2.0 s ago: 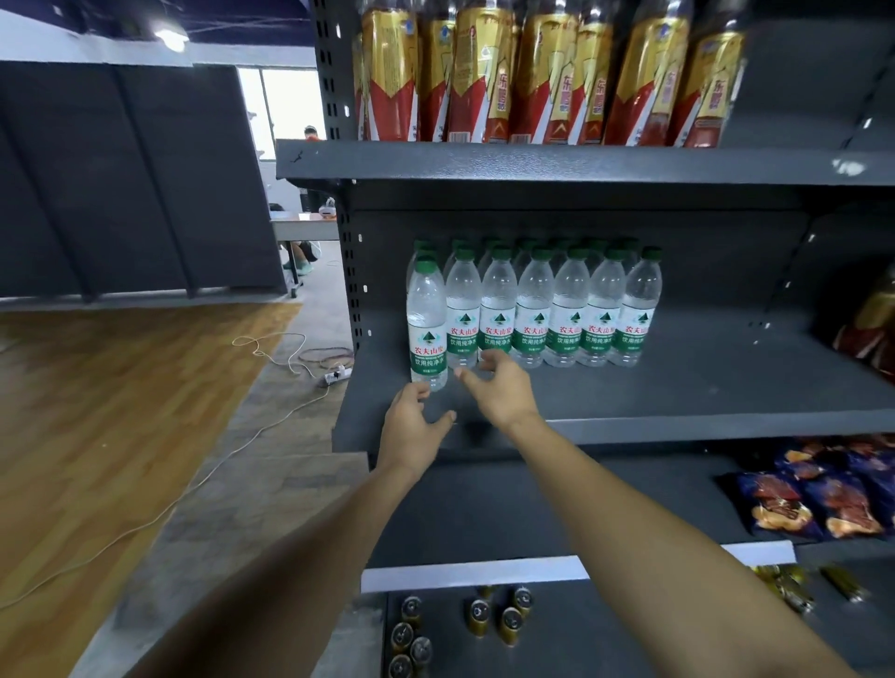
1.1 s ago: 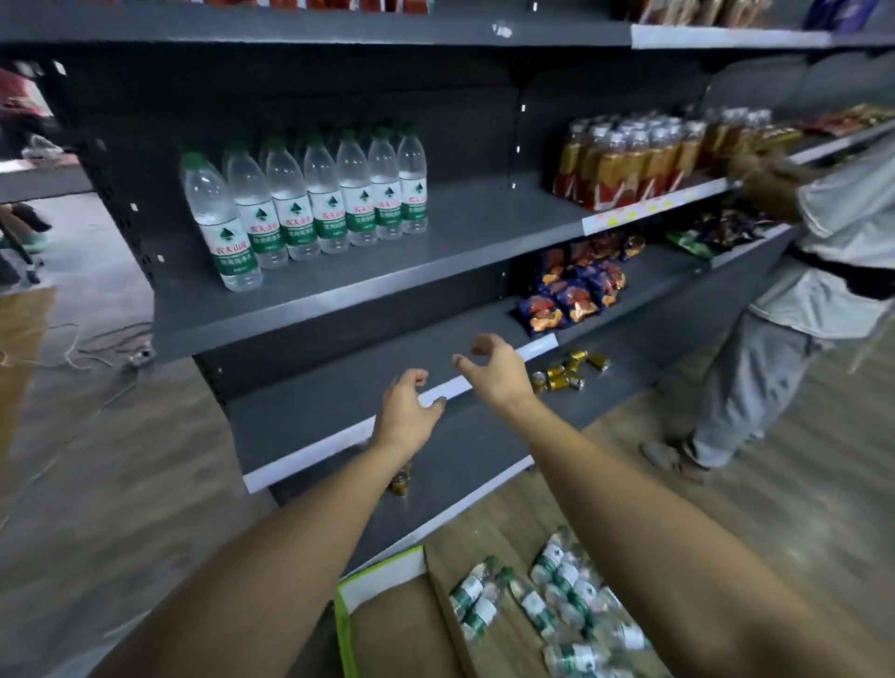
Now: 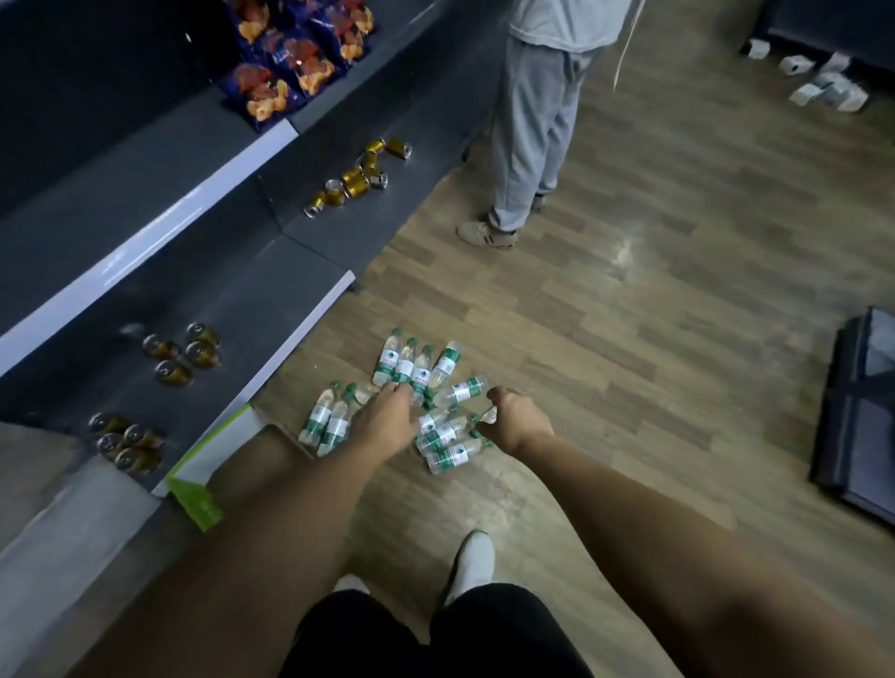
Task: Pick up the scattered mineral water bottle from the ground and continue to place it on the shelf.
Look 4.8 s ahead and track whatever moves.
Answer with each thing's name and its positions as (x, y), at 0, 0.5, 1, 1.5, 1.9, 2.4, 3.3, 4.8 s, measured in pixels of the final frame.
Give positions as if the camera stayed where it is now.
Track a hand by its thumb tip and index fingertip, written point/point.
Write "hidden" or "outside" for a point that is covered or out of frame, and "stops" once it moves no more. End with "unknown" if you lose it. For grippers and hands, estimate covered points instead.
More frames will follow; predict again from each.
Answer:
clear water bottle with green cap: (456, 454) (456, 454) (456, 454) (461, 452) (458, 459) (459, 455) (431, 432) (31, 279)
left hand: (419, 416)/(410, 391) (422, 427)/(419, 405) (443, 439)/(439, 424) (445, 453)/(442, 439) (440, 457)/(439, 443) (442, 462)/(435, 442) (432, 455)/(425, 438) (125, 325)/(61, 323)
right hand: (478, 423)/(492, 397) (477, 436)/(489, 410) (468, 443)/(480, 429) (467, 438)/(473, 452) (462, 443)/(467, 453) (460, 436)/(471, 443) (420, 412)/(435, 411) outside

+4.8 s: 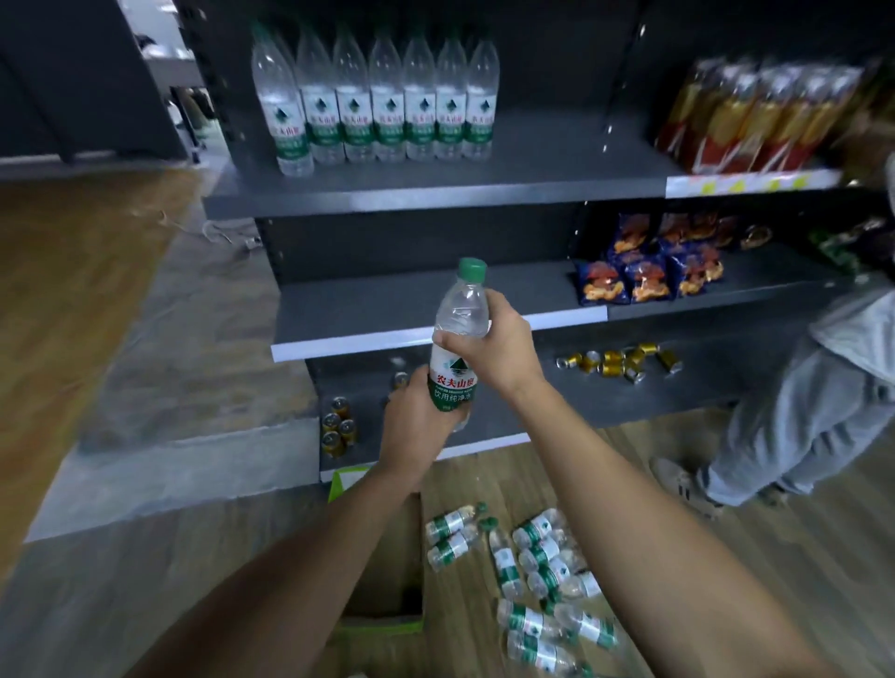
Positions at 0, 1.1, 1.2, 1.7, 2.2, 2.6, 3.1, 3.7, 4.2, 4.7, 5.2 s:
clear water bottle with green cap: (456, 350) (330, 118) (332, 110) (326, 112) (315, 112) stops
left hand: (474, 402)/(445, 377) (353, 166)/(333, 157) (356, 156)/(335, 148) (335, 165)/(313, 145) (321, 162)/(304, 150) (316, 160)/(300, 150) (312, 161)/(293, 152) (318, 169)/(299, 153) (342, 236)/(334, 218) (466, 394)/(466, 369) (585, 609)/(589, 582)
right hand: (438, 337)/(464, 302) (308, 114)/(333, 65) (312, 107)/(334, 60) (308, 103)/(334, 64) (296, 107)/(321, 72) (297, 101)/(320, 65) (301, 103)/(326, 63) (333, 135)/(347, 130) (362, 207)/(382, 206) (494, 385)/(517, 380) (627, 649)/(642, 630)

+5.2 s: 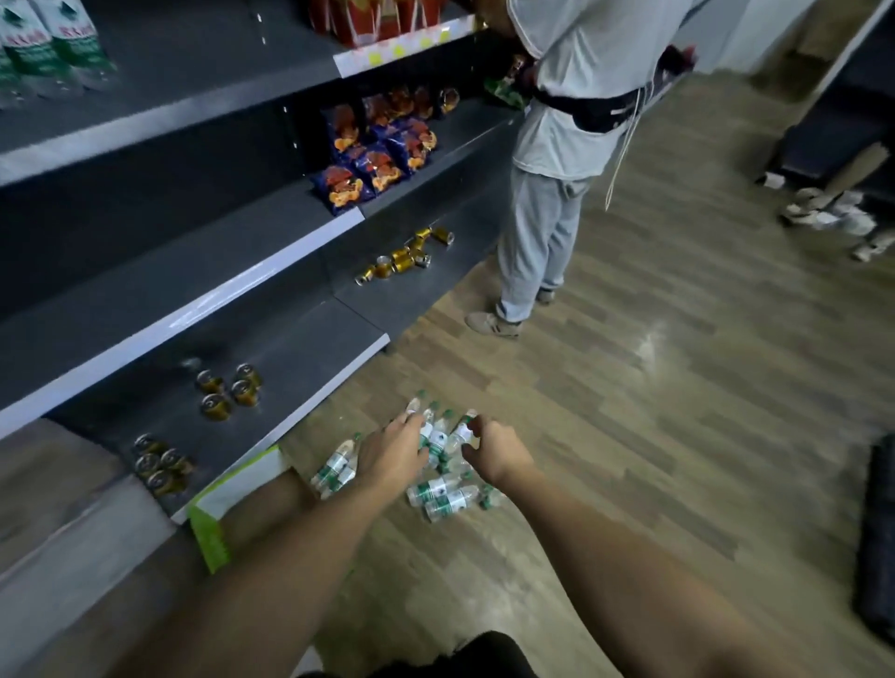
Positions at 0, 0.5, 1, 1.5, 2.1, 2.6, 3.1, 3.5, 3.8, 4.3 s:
clear water bottle with green cap: (453, 502) (453, 502) (453, 502) (453, 502) (459, 503) (458, 506) (458, 489) (448, 466) (431, 439) (419, 397)
left hand: (424, 441)/(421, 422) (432, 454)/(430, 436) (433, 439)/(428, 428) (443, 482)/(441, 472) (443, 501)/(441, 490) (443, 504)/(440, 493) (453, 501)/(438, 479) (440, 480)/(426, 465) (436, 458)/(419, 457) (426, 423)/(419, 412)
right hand: (463, 445)/(471, 427) (490, 471)/(500, 458) (469, 444)/(486, 443) (463, 481)/(471, 498) (463, 481)/(470, 498) (461, 483)/(470, 498) (458, 465)/(471, 478) (441, 440)/(460, 450) (419, 424)/(443, 417) (407, 373)/(424, 365)

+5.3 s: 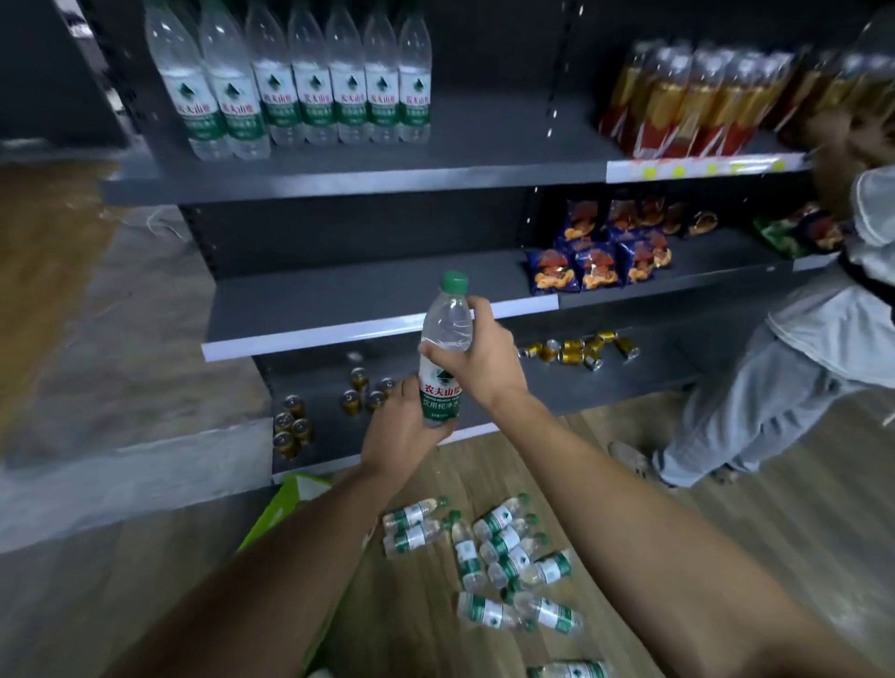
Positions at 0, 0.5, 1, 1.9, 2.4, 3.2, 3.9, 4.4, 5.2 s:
clear water bottle with green cap: (445, 352) (273, 228) (225, 110) (268, 85) (260, 72) (267, 70) (264, 76) (264, 76) hidden
left hand: (458, 418)/(427, 389) (304, 299)/(274, 276) (259, 191)/(228, 167) (282, 149)/(255, 135) (281, 142)/(254, 133) (278, 138)/(254, 131) (247, 155)/(241, 148) (309, 260)/(313, 248) (628, 491)/(625, 469)
right hand: (421, 345)/(456, 307) (231, 218)/(276, 173) (186, 105)/(231, 44) (243, 73)/(273, 29) (243, 70)/(274, 28) (250, 74)/(281, 32) (279, 130)/(292, 114) (344, 248)/(364, 238) (686, 516)/(700, 503)

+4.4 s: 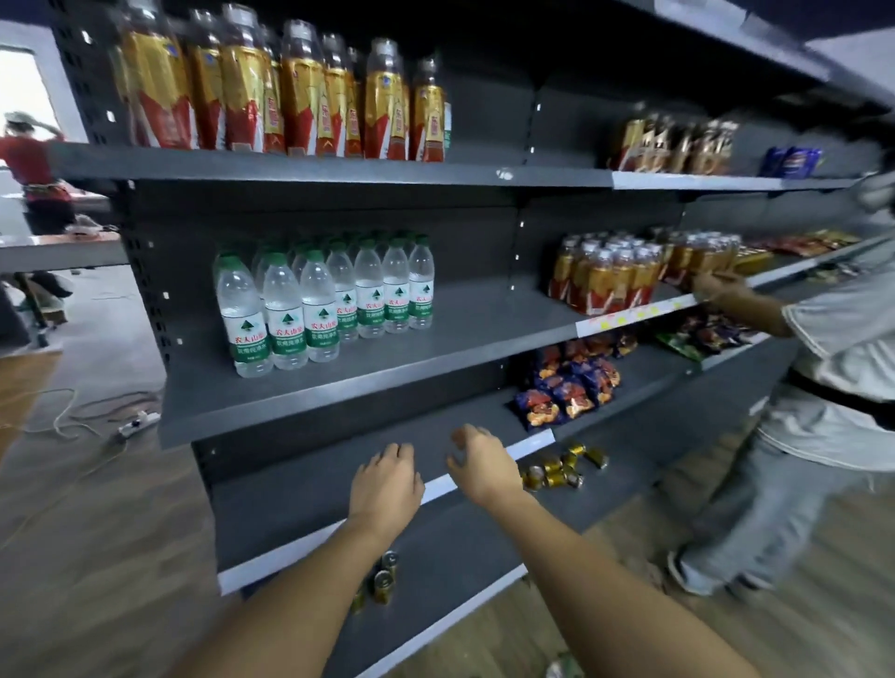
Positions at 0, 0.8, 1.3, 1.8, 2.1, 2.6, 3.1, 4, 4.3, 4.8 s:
left hand: (416, 467)/(410, 453) (792, 631)/(772, 608) outside outside outside outside outside outside outside outside
right hand: (449, 450)/(456, 435) (849, 641)/(844, 623) outside outside outside outside outside outside outside outside

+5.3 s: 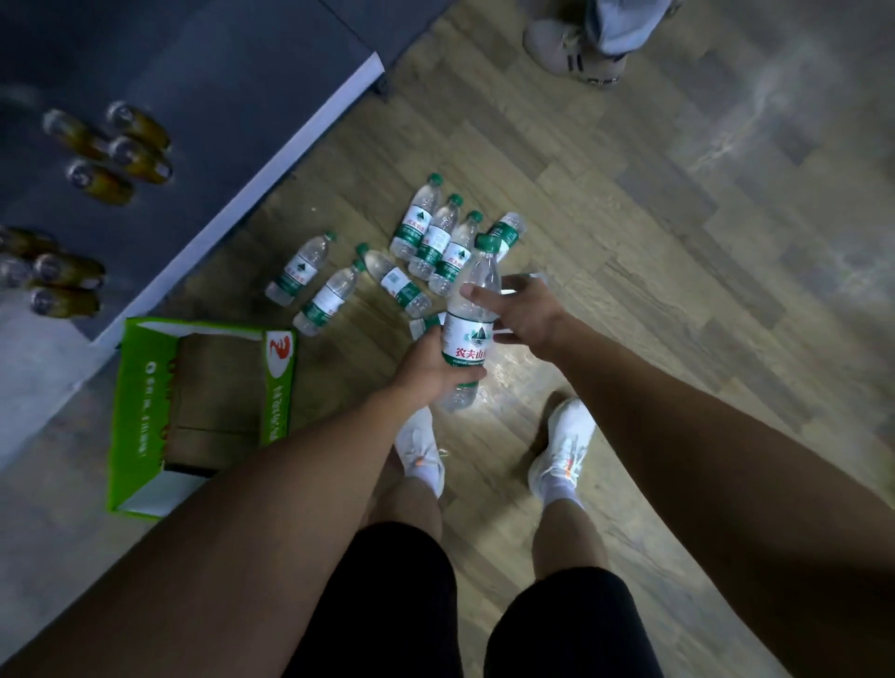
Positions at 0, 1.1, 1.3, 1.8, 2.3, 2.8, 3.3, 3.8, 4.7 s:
clear water bottle with green cap: (470, 322) (227, 113) outside hidden hidden hidden hidden hidden hidden
left hand: (487, 377)/(467, 344) (339, 276)/(210, 264) outside unknown
right hand: (463, 286)/(482, 291) outside unknown

